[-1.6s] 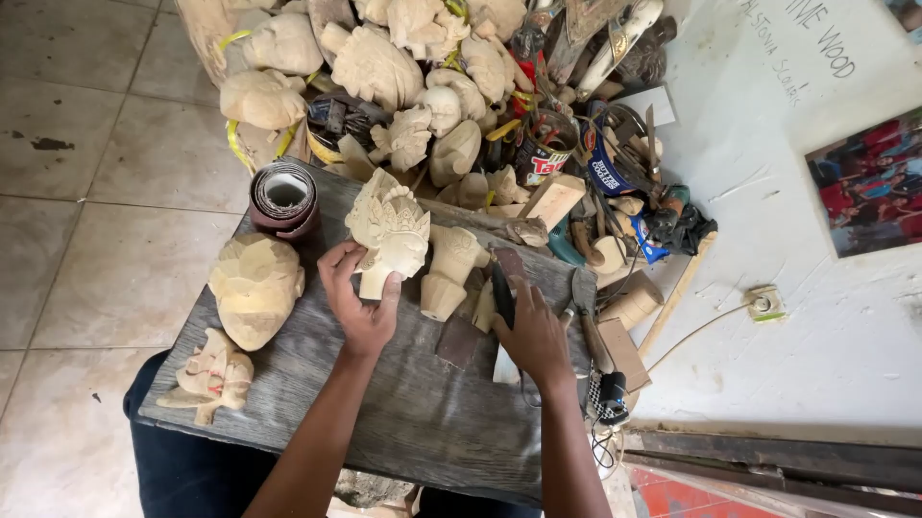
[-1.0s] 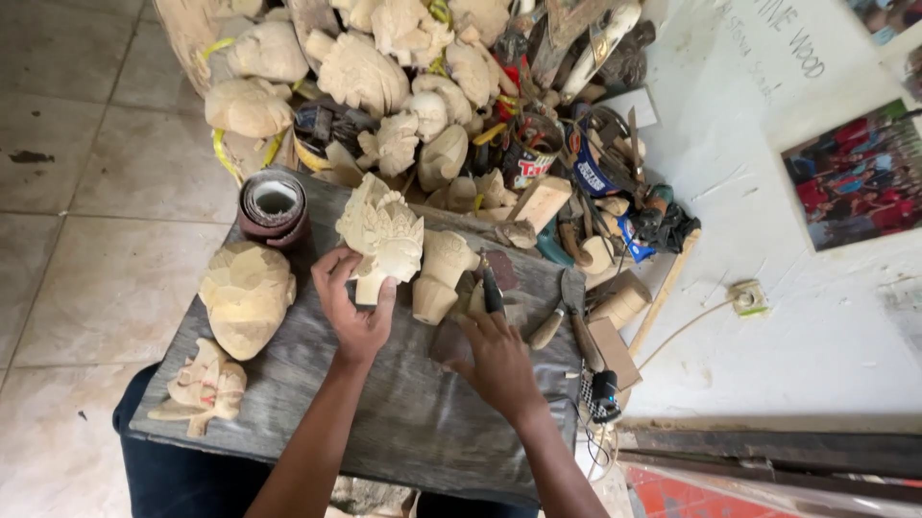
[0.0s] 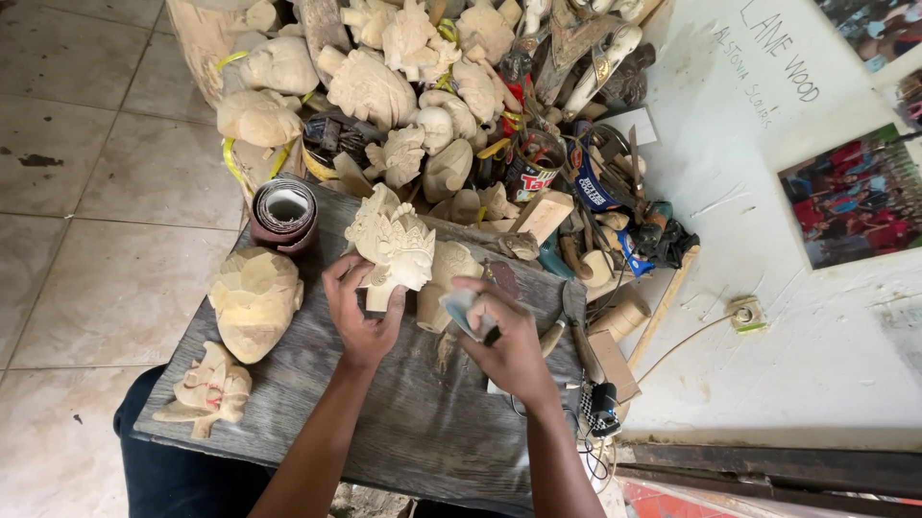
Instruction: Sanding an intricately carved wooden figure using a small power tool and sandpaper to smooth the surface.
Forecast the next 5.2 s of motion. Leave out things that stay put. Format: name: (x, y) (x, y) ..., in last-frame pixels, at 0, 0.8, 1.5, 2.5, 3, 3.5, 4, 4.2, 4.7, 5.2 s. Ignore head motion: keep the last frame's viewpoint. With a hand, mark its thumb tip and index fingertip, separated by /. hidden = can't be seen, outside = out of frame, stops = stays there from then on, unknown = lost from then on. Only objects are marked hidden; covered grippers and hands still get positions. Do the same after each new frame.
ornately carved wooden puppet head: (392, 246) (404, 253) (411, 256) (400, 299) (394, 309) (394, 312) (397, 308) (391, 306) (419, 266) (409, 272)
folded blue-backed sandpaper: (464, 311) (437, 287) (446, 300) (459, 299) (436, 293) (433, 315) (435, 303) (435, 298) (449, 272) (446, 274)
left hand: (402, 283)/(373, 268) (407, 299)/(394, 287) (412, 287)/(382, 283) (392, 325)/(359, 298) (393, 329)/(358, 304) (394, 329)/(362, 303) (394, 328)/(363, 303) (389, 328)/(361, 311) (414, 283)/(386, 270) (401, 293)/(378, 286)
right hand: (458, 330)/(476, 334) (434, 286)/(458, 255) (450, 287)/(456, 286) (447, 288)/(455, 276) (425, 284)/(434, 272) (415, 300)/(422, 293) (420, 293)/(431, 284) (422, 289)/(435, 282) (434, 269)/(450, 257) (432, 263)/(438, 256)

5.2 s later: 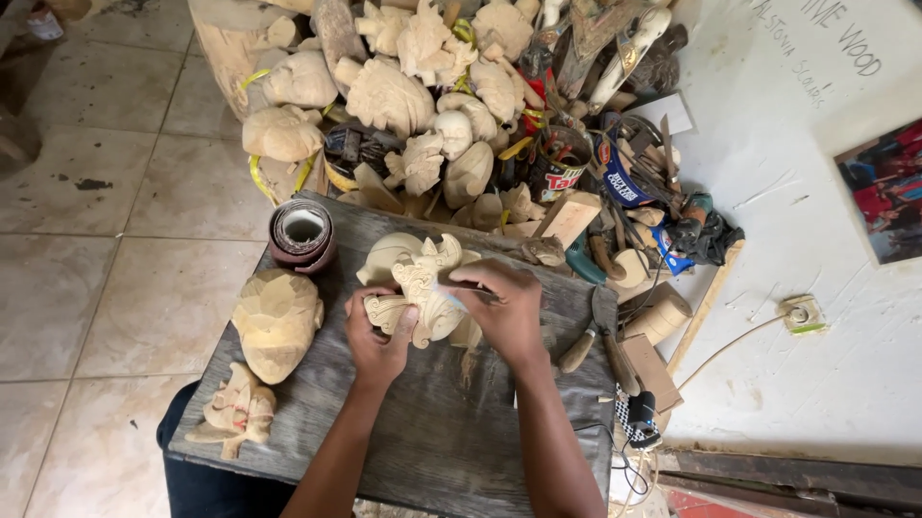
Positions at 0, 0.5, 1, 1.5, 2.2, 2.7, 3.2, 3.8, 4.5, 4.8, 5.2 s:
ornately carved wooden puppet head: (422, 288) (422, 291) (424, 289) (424, 293) (425, 292) (424, 291) (422, 294) (394, 261) stops
folded blue-backed sandpaper: (455, 295) (454, 304) (443, 309) (461, 288) (461, 289) (458, 294) (456, 285) (448, 278) (434, 289) (424, 293) (423, 301)
left hand: (415, 310)/(392, 303) (414, 312)/(390, 305) (415, 311)/(391, 305) (415, 313)/(391, 304) (417, 310)/(392, 303) (416, 310)/(391, 303) (412, 308)/(389, 300) (375, 255)/(357, 269) (404, 269)/(348, 269) (399, 268)/(355, 274) (403, 282)/(354, 282)
right hand: (442, 282)/(447, 275) (442, 291)/(445, 291) (438, 309)/(433, 307) (457, 278)/(454, 281) (457, 277)/(464, 275) (456, 287)/(475, 273) (447, 307)/(453, 281) (444, 297)/(449, 276) (440, 302)/(435, 290) (431, 307)/(430, 298) (426, 313)/(426, 305)

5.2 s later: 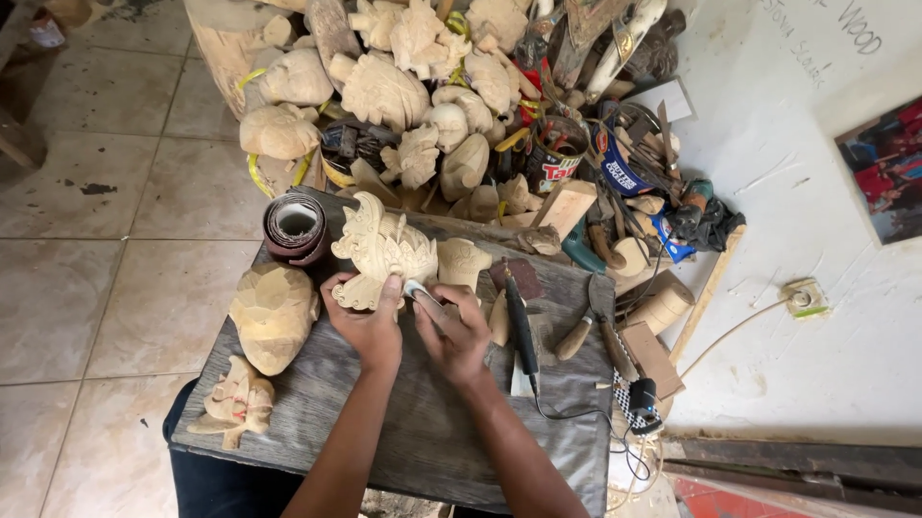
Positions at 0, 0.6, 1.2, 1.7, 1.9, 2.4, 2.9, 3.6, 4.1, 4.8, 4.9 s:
ornately carved wooden puppet head: (385, 253) (381, 265) (384, 271) stops
folded blue-backed sandpaper: (416, 291) (431, 291) (446, 283) (431, 297) (421, 301) (441, 293) (448, 289) (461, 282) (447, 294) (444, 295) (452, 287)
left hand: (398, 273)/(350, 275) (404, 306)/(336, 287) stops
right hand: (420, 303)/(419, 295) (427, 302)/(429, 291) (444, 295)/(444, 286) (427, 306)/(429, 297) (420, 309)/(420, 301) (437, 307)/(438, 299) (441, 301)/(443, 289) (456, 292)/(456, 281) (443, 308)/(440, 291) (440, 307)/(435, 289) (447, 298)/(442, 282)

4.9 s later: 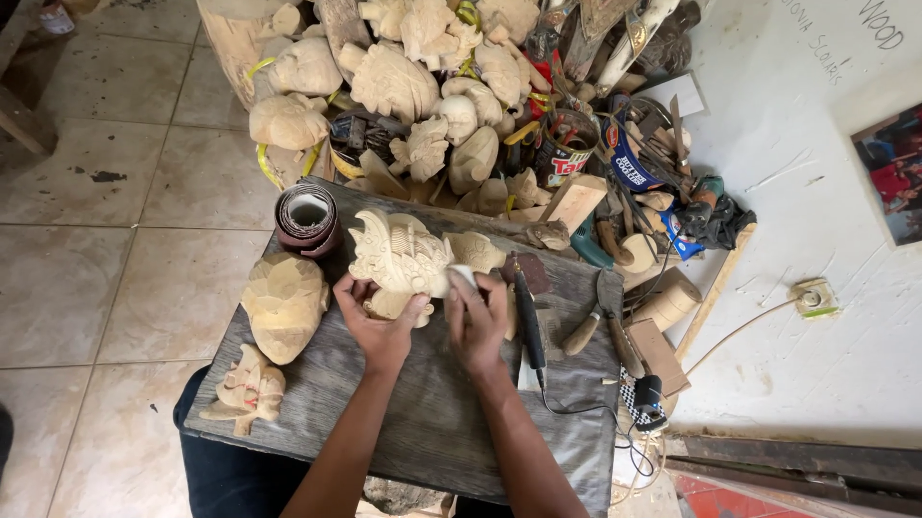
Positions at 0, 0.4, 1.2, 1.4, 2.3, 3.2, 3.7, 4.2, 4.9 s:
folded blue-backed sandpaper: (461, 278) (448, 285) (461, 280) (452, 287) (463, 277) (444, 292) (467, 277) (460, 286) (461, 285)
right hand: (455, 289)/(451, 273) (449, 296)/(442, 281) (457, 293)/(451, 275) (447, 300)/(442, 283) (460, 291)/(455, 273) (438, 302)/(432, 285) (463, 289)/(461, 271) (452, 297)/(450, 279) (455, 296)/(452, 279)

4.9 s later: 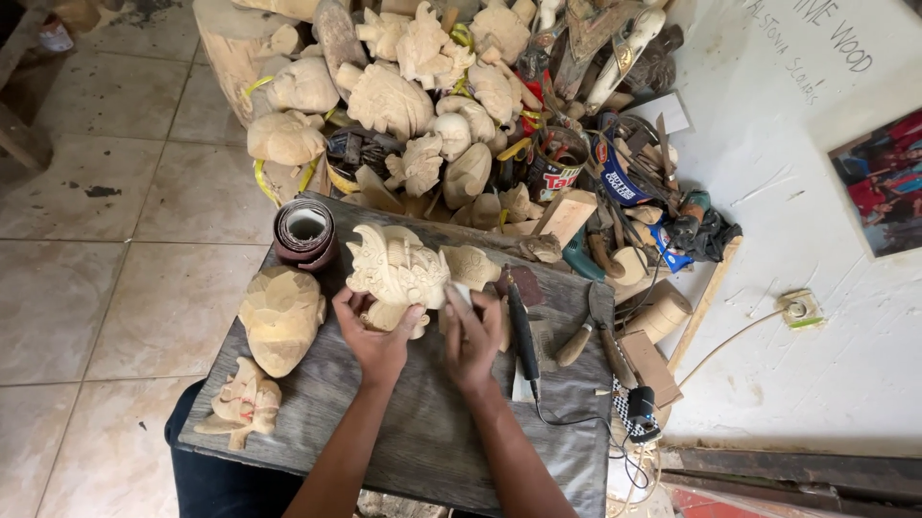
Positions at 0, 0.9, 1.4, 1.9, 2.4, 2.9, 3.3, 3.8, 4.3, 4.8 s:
folded blue-backed sandpaper: (458, 295) (456, 299) (441, 303) (466, 284) (460, 284) (455, 284) (444, 289) (441, 304) (453, 296) (460, 298)
left hand: (417, 308)/(354, 283) (413, 310)/(353, 286) (415, 308)/(354, 285) (418, 308)/(356, 283) (422, 310)/(361, 284) (440, 318)/(380, 282) (431, 312)/(379, 287) (410, 292)/(367, 280) (418, 294)/(382, 285) (419, 296)/(389, 292)

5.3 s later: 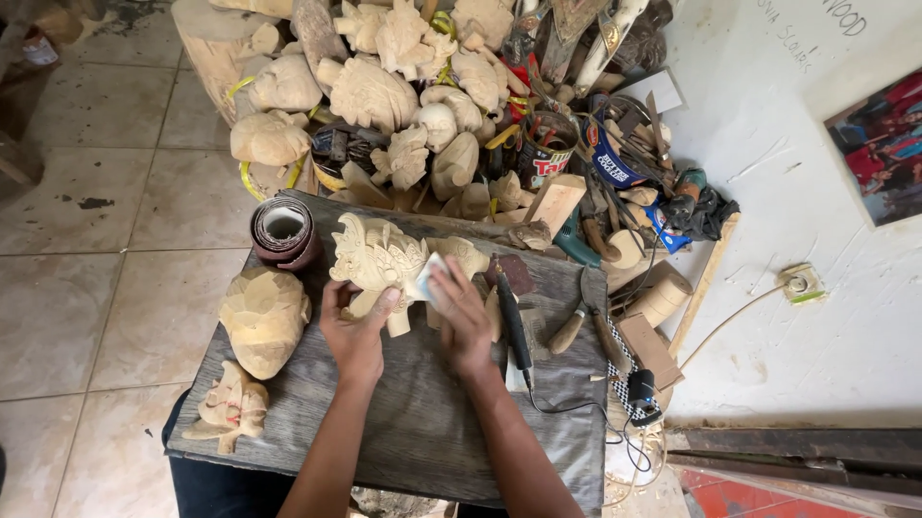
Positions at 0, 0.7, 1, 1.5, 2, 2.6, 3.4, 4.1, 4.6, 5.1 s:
ornately carved wooden puppet head: (379, 265) (380, 271) (379, 273) (380, 275) (376, 274) (374, 282) (370, 286) (366, 293) (367, 294) (373, 298)
folded blue-backed sandpaper: (429, 276) (432, 275) (432, 274) (421, 291) (419, 292) (422, 301) (420, 306) (410, 305) (402, 317) (407, 307)
left hand: (394, 290)/(353, 274) (389, 296)/(352, 276) (388, 298)/(352, 278) (394, 302)/(354, 279) (386, 307)/(350, 282) (375, 314)/(345, 286) (364, 317)/(343, 280) (354, 317)/(337, 274) stops
right hand: (436, 295)/(423, 284) (442, 290)/(429, 278) (441, 291)/(427, 278) (429, 307)/(415, 296) (437, 306)/(414, 298) (432, 312)/(417, 301) (427, 323)/(421, 307) (418, 319)/(410, 301) (410, 331)/(397, 320) (415, 321)/(399, 312)

